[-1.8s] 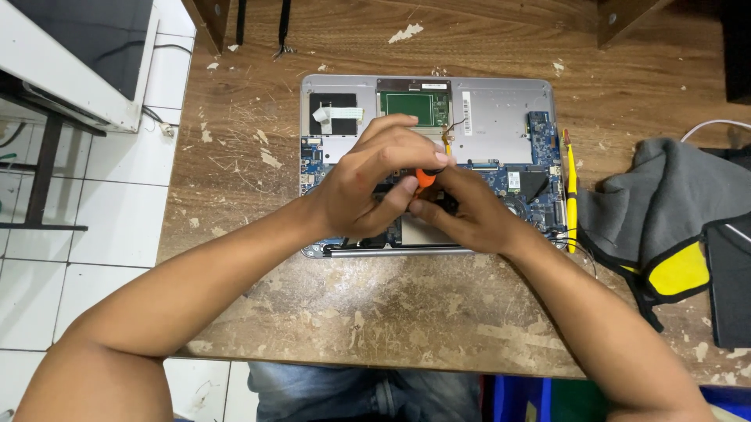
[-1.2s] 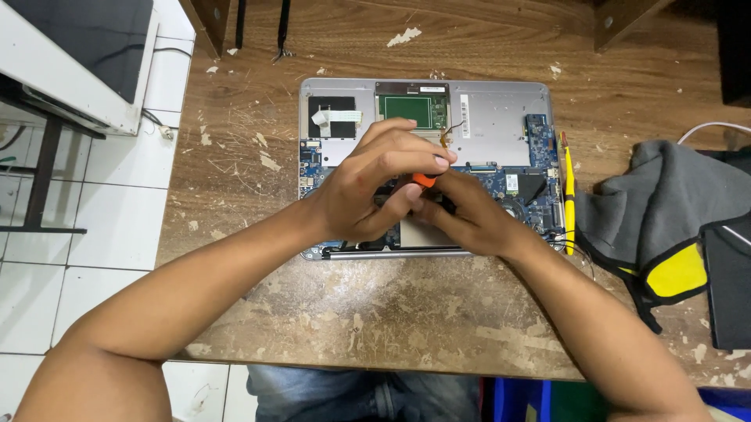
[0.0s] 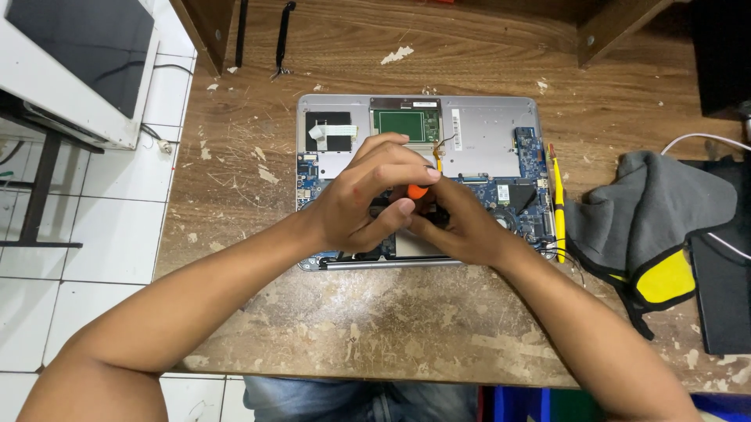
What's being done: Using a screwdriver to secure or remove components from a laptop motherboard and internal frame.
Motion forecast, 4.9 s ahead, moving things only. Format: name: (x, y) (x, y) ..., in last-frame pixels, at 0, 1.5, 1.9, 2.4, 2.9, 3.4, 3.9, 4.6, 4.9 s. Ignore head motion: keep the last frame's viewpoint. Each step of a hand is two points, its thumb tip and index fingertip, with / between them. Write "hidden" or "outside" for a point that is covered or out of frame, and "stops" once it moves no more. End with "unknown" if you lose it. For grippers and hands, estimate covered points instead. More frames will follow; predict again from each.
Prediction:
left hand: (412, 206)/(436, 177) (420, 203)/(440, 175) (418, 202)/(436, 181) (413, 198)/(437, 181) (413, 200)/(439, 180) (415, 205)/(439, 177) (428, 215)/(436, 179) (416, 205)/(435, 182) (425, 214)/(434, 181)
right hand: (408, 217)/(398, 192) (408, 213)/(396, 206) (409, 216)/(398, 198) (413, 216)/(397, 203) (408, 214)/(394, 204) (409, 211)/(391, 199) (411, 213)/(395, 206) stops

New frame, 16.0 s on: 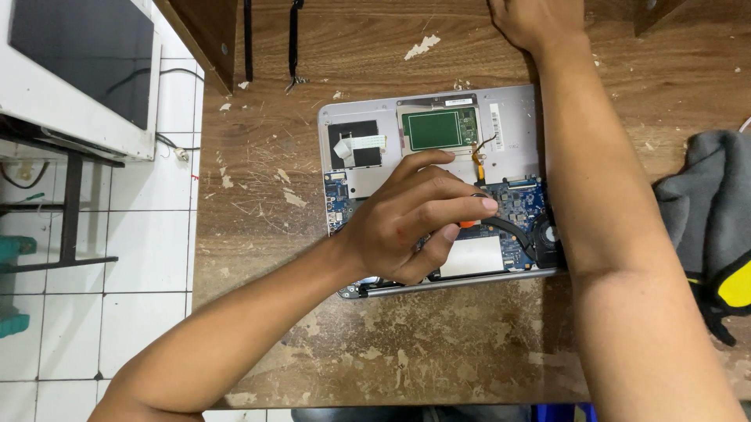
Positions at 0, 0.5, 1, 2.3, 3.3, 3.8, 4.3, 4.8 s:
left hand: (452, 223)/(485, 209) (453, 224)/(486, 211) (481, 229)/(488, 207) (467, 251)/(496, 213) (471, 256)/(500, 212) (469, 253)/(500, 207) (465, 251)/(498, 203) (468, 250)/(498, 196)

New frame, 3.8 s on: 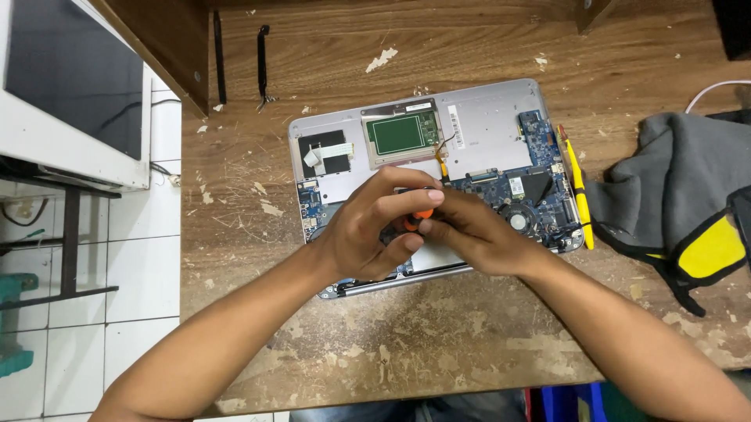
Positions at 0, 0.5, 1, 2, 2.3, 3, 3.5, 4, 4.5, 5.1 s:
orange and black screwdriver: (420, 216) (422, 213) (418, 210) (428, 217) (424, 216) (469, 180) (417, 188) (392, 182) (388, 185) (378, 181)
left hand: (418, 241)/(442, 195) (414, 239)/(438, 192) (417, 237)/(438, 186) (419, 246)/(448, 199) (418, 241)/(442, 195) (414, 190)/(423, 178) (439, 212)/(427, 226) (400, 181)/(404, 178) (400, 185)/(404, 180) (383, 166)/(398, 186)
right hand: (422, 221)/(398, 218) (425, 221)/(397, 214) (423, 222)/(396, 212) (432, 222)/(418, 208) (424, 225)/(413, 213) (446, 208)/(444, 189) (439, 208)/(438, 189) (451, 203)/(454, 181) (467, 188)/(455, 192) (466, 180)/(460, 184)

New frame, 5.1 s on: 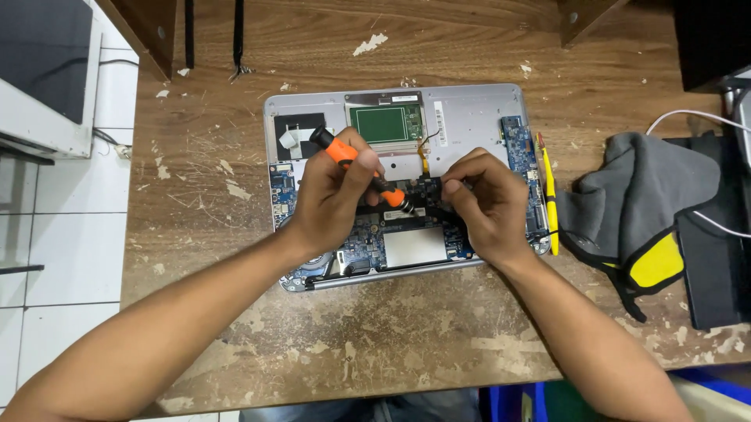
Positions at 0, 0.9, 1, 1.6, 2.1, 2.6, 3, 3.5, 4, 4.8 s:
orange and black screwdriver: (361, 170) (384, 176) (385, 176) (390, 185) (390, 187) (390, 187) (390, 187) (391, 187) (388, 183) (367, 185)
opened silver laptop with exposed motherboard: (406, 183) (408, 185) (411, 192) (422, 207) stops
left hand: (368, 155)/(381, 178) (400, 167)/(419, 189) (405, 165)/(423, 191) (409, 180)/(424, 207) (409, 180)/(424, 209) (408, 181)/(425, 210) (410, 180)/(427, 209) (413, 177)/(423, 209) (406, 175)/(421, 205) (356, 165)/(391, 181)
right hand: (448, 178)/(442, 182) (467, 169)/(461, 171) (465, 176)/(460, 178) (456, 194)/(454, 191) (460, 191)/(455, 185) (461, 192)/(456, 190) (459, 191)/(454, 188) (460, 201)/(456, 188) (463, 207)/(465, 185) (448, 181)/(453, 159)

